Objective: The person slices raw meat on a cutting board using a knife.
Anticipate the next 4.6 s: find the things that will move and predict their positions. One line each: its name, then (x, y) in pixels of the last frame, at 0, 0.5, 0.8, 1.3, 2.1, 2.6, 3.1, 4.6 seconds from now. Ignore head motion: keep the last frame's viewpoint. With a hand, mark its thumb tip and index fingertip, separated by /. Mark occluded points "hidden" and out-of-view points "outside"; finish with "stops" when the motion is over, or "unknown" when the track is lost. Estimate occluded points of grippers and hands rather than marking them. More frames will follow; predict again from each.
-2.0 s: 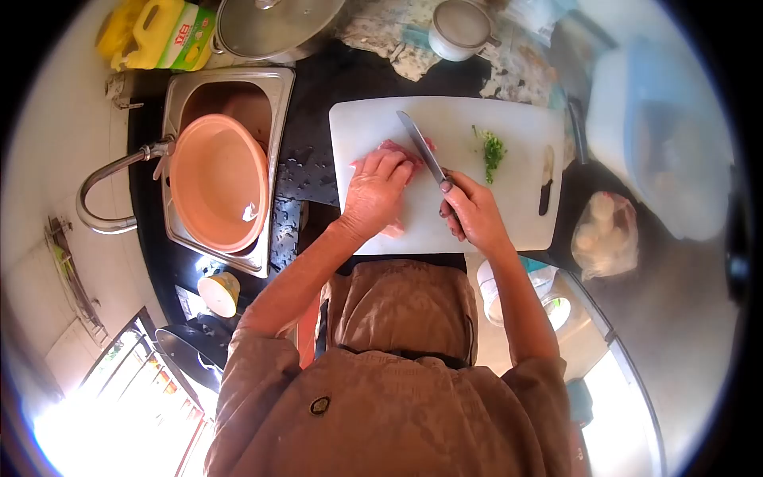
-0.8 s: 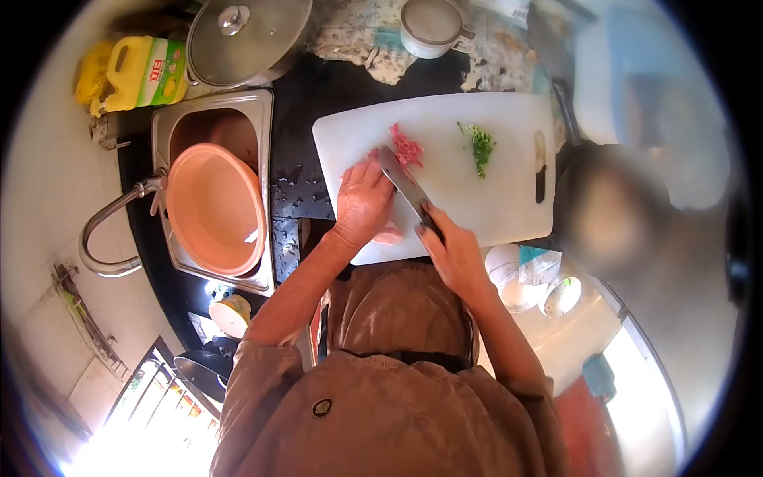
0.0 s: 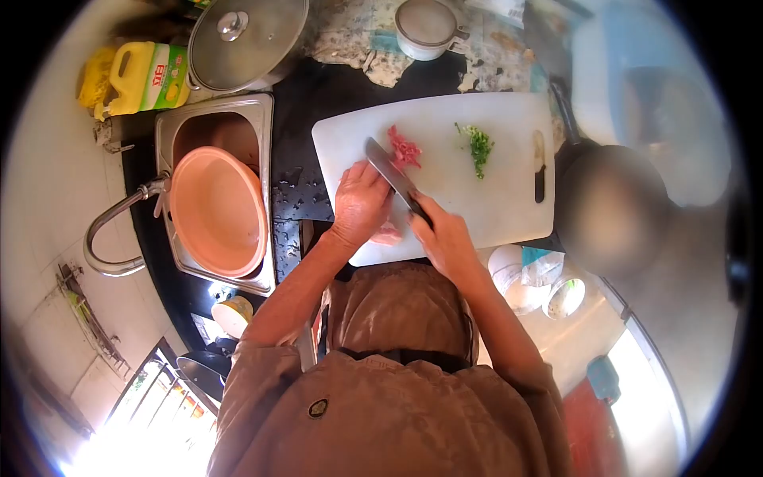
kitchen knife with black handle: (396, 180) (378, 166) (390, 175) (412, 174) (415, 187) (417, 183) (417, 180) (424, 184)
chunk of raw red meat: (374, 168) (371, 169) (377, 166) (379, 167) (387, 169) (389, 169) (390, 170) (387, 176)
left hand: (387, 191)/(392, 176) (384, 195)/(391, 176) (388, 192)/(394, 176) (389, 187)/(392, 180) (390, 158)/(391, 149) (386, 159)/(389, 152) (383, 156)/(386, 151) (379, 182)/(385, 168)
right hand: (411, 217)/(415, 198) (396, 199)/(398, 183) (411, 214)/(406, 190) (425, 211)/(419, 194) (430, 219)/(423, 203) (431, 209)/(420, 199) (434, 208)/(423, 196) (438, 208)/(427, 199)

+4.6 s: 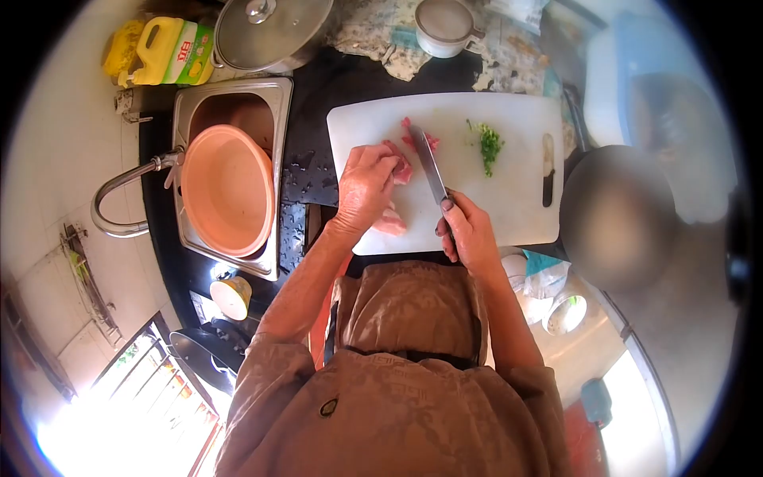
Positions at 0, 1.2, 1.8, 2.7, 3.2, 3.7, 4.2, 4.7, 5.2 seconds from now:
kitchen knife with black handle: (433, 175) (415, 192) (407, 184) (409, 184) (390, 159) (403, 185) (406, 186) (429, 164) (430, 163)
chunk of raw red meat: (397, 166) (385, 167) (380, 165) (382, 163) (381, 164) (380, 165) (380, 166) (396, 168) (394, 167)
right hand: (444, 199)/(435, 192) (424, 231)/(434, 207) (415, 223)/(425, 198) (420, 221)/(427, 198) (411, 207)/(415, 184) (420, 220)/(426, 196) (421, 217)/(425, 192) (444, 195)/(435, 188) (443, 192)/(434, 189)

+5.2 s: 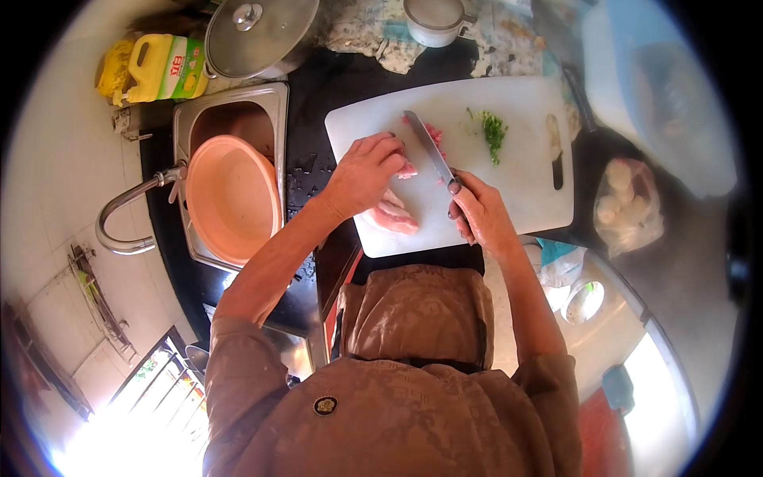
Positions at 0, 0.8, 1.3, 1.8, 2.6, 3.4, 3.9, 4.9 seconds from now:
kitchen knife with black handle: (434, 155) (416, 165) (397, 160) (390, 154) (400, 173) (406, 184) (387, 159) (417, 179)
chunk of raw red meat: (398, 162) (384, 161) stops
right hand: (451, 184)/(441, 182) (434, 204)/(438, 183) (416, 201)/(422, 176) (408, 200)/(415, 173) (414, 206)/(420, 182) (420, 219)/(425, 188) (404, 196)/(409, 174) (441, 206)/(429, 197)

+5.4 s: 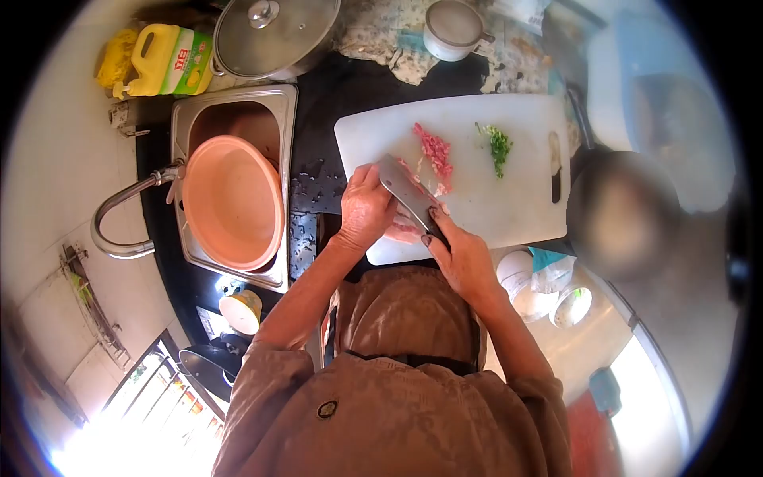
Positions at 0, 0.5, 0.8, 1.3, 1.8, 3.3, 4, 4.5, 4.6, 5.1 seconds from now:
kitchen knife with black handle: (412, 199) (408, 197) (402, 189) (400, 183) (382, 167) (432, 156) (427, 154) (412, 184) (413, 185) (396, 159)
chunk of raw red meat: (381, 180) (379, 179) (378, 182) (378, 181) (378, 180) (393, 170) (398, 162) (384, 167) stops
left hand: (392, 196)/(400, 176) (391, 189)/(397, 170) (390, 194)/(396, 175) (391, 197)/(397, 179) (390, 197)/(396, 179) (388, 177)/(386, 163) (394, 177)/(396, 158) (394, 182)/(402, 165) stops
right hand: (429, 237)/(434, 212) (423, 233)/(428, 204) (422, 227)/(425, 198) (424, 220)/(424, 194) (411, 209)/(411, 186) (451, 182)/(442, 196) (441, 186)/(434, 190) (430, 225)/(436, 197) (430, 224)/(436, 197) (420, 196)/(423, 172)

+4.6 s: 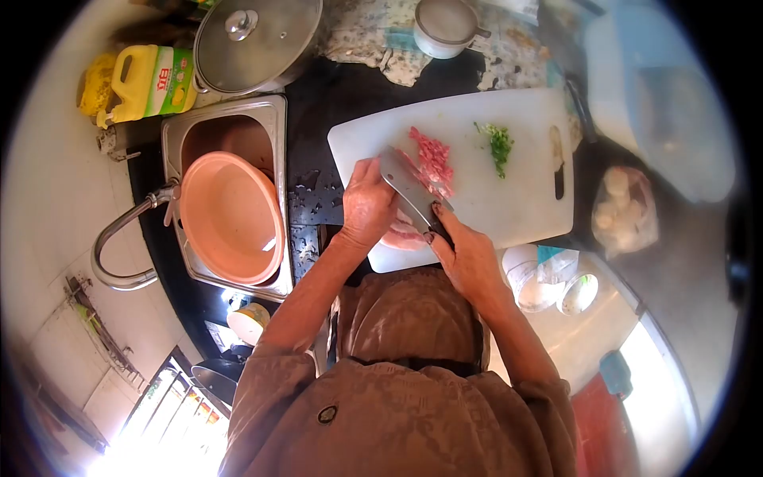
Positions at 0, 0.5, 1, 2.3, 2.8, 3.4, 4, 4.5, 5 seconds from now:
kitchen knife with black handle: (412, 193) (394, 167) (398, 177) (387, 165) (412, 194) (386, 163) (391, 168) (396, 173) (404, 175)
right hand: (433, 233)/(437, 204) (421, 205)/(422, 179) (424, 221)/(427, 194) (421, 208)/(419, 182) (430, 221)/(428, 196) (413, 200)/(409, 168) (421, 203)/(417, 186) (430, 217)/(426, 193) (429, 207)/(423, 188)

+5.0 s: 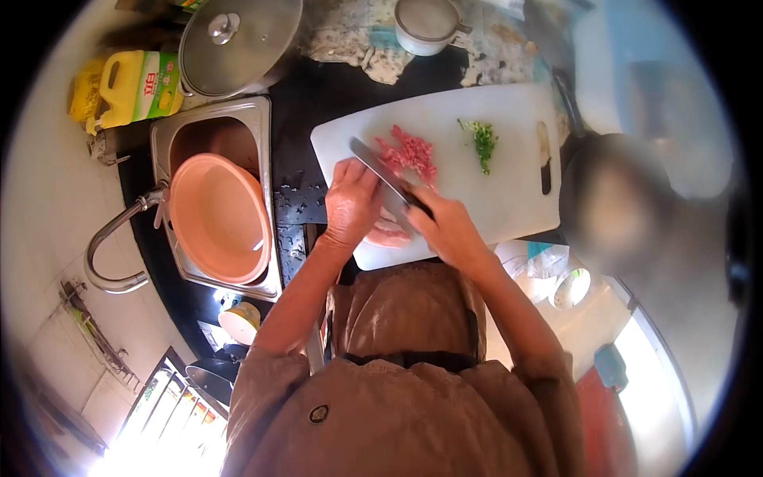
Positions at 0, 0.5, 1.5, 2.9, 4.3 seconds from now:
kitchen knife with black handle: (385, 174) (368, 161) (416, 181) (387, 182) (408, 172)
chunk of raw red meat: (362, 175) (361, 175) (379, 171) (362, 171) (377, 159)
left hand: (376, 190)/(381, 171) (375, 187)/(380, 169) (378, 174)/(368, 156) (373, 185)/(377, 173) (370, 186)/(383, 157)
right hand: (410, 206)/(405, 186) (390, 189)/(388, 167) (435, 207)/(420, 201) (404, 220)/(410, 193) (415, 209)/(410, 191)

